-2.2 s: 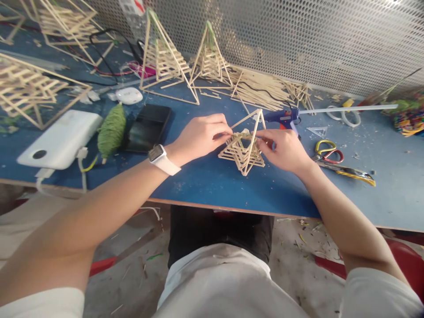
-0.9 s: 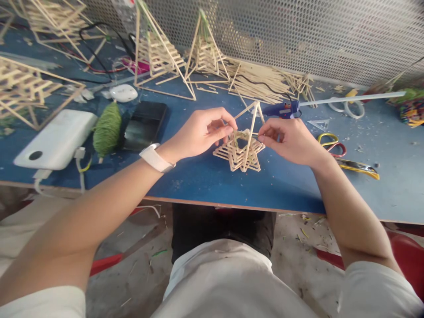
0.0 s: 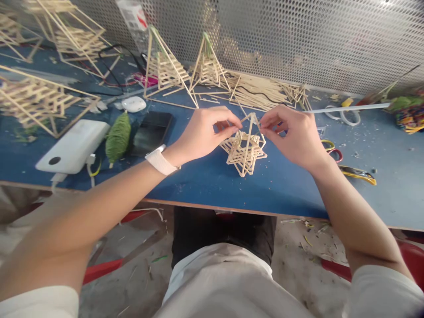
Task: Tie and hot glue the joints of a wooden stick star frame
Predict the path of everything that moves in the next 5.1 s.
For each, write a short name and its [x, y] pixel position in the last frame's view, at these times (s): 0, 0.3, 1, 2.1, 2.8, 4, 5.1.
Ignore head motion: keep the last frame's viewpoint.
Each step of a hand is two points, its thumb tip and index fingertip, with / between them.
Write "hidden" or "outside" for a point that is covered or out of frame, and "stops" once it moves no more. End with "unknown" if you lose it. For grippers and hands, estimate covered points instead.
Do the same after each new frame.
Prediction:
wooden stick star frame: [244, 147] [244, 143] [246, 140] [247, 136] [248, 137] [246, 138] [244, 139]
left hand: [237, 129]/[241, 130] [242, 121]/[245, 112] [254, 116]/[252, 105] [254, 110]/[252, 97] [253, 115]/[252, 99] [255, 107]/[246, 94] [254, 112]/[244, 100]
right hand: [266, 131]/[260, 126] [262, 125]/[260, 111] [255, 117]/[254, 97] [257, 113]/[255, 97] [253, 108]/[263, 76] [248, 99]/[260, 88] [249, 108]/[261, 88]

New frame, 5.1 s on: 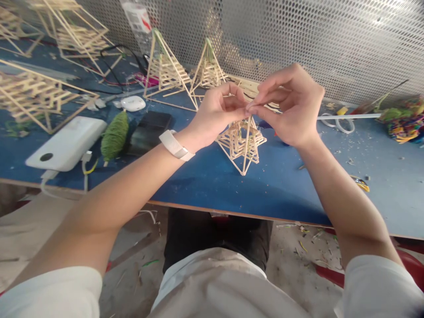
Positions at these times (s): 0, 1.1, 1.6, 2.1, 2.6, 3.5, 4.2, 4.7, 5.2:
left hand: [252, 117]/[243, 105] [252, 115]/[250, 114] [254, 116]/[250, 115] [256, 115]/[247, 115] [255, 109]/[246, 115] [250, 106]/[246, 116] [254, 113]/[244, 113] [256, 118]/[252, 115] [252, 114]/[250, 119]
right hand: [247, 113]/[259, 94] [244, 111]/[260, 87] [254, 119]/[254, 112] [253, 116]/[254, 117] [251, 118]/[254, 118] [257, 120]/[251, 117] [256, 118]/[248, 116] [255, 117]/[248, 117] [255, 116]/[251, 115]

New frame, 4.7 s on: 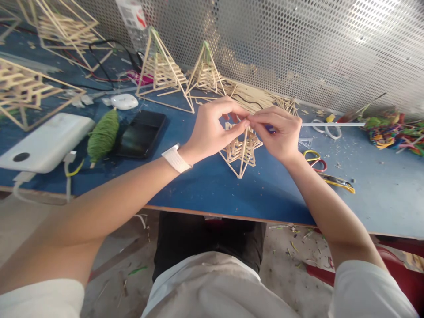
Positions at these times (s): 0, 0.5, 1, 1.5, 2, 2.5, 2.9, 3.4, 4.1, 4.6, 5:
left hand: [254, 123]/[250, 120] [250, 119]/[248, 123] [247, 121]/[247, 121] [248, 121]/[243, 127] [245, 120]/[243, 128] stops
right hand: [253, 122]/[246, 122] [252, 120]/[248, 119] [252, 122]/[249, 120] [250, 125]/[247, 121] [255, 113]/[256, 112] [249, 165]/[249, 165] [249, 161]/[250, 160] [250, 160]/[248, 162] [258, 148]/[257, 142] [258, 135]/[259, 133] [254, 126]/[258, 118]

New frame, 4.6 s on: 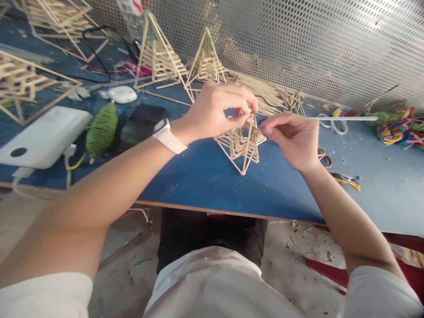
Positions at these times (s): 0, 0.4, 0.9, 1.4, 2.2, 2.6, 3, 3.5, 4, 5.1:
left hand: [249, 112]/[246, 122] [249, 113]/[245, 121] [252, 114]/[248, 121] [254, 114]/[247, 121] [253, 116]/[249, 120] [250, 113]/[249, 117] [248, 111]/[248, 118] [251, 108]/[246, 108] [253, 115]/[249, 109] [251, 111]/[249, 107]
right hand: [264, 130]/[265, 128] [261, 120]/[264, 112] [263, 125]/[264, 117] [261, 120]/[256, 121] [251, 109]/[257, 110] [243, 113]/[256, 110] [245, 113]/[255, 107] [244, 115]/[255, 105] [244, 113]/[257, 88] [254, 118]/[255, 79]

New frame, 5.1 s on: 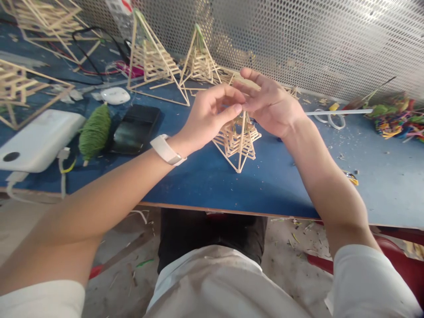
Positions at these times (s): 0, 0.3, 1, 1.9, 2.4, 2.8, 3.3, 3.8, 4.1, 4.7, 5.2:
left hand: [242, 107]/[241, 103] [239, 111]/[243, 106] [243, 111]/[244, 112] stops
right hand: [245, 113]/[245, 74] [247, 111]/[242, 75] [239, 105]/[243, 88] [240, 122]/[245, 123] [243, 113]/[251, 118] [255, 112]/[259, 118] [263, 110]/[263, 111] [249, 108]/[252, 105] [244, 105]/[248, 105] [247, 109]/[242, 109] [249, 112]/[242, 110]

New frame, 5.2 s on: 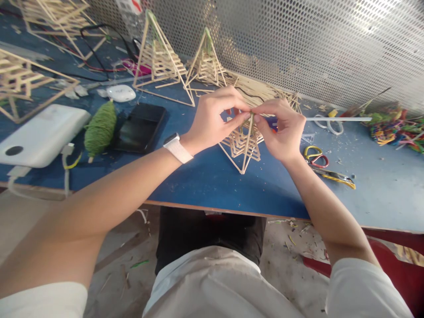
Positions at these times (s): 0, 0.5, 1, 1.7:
right hand: [257, 116]/[250, 113] [254, 113]/[251, 113] [253, 112]/[249, 114] [275, 146]/[280, 141]

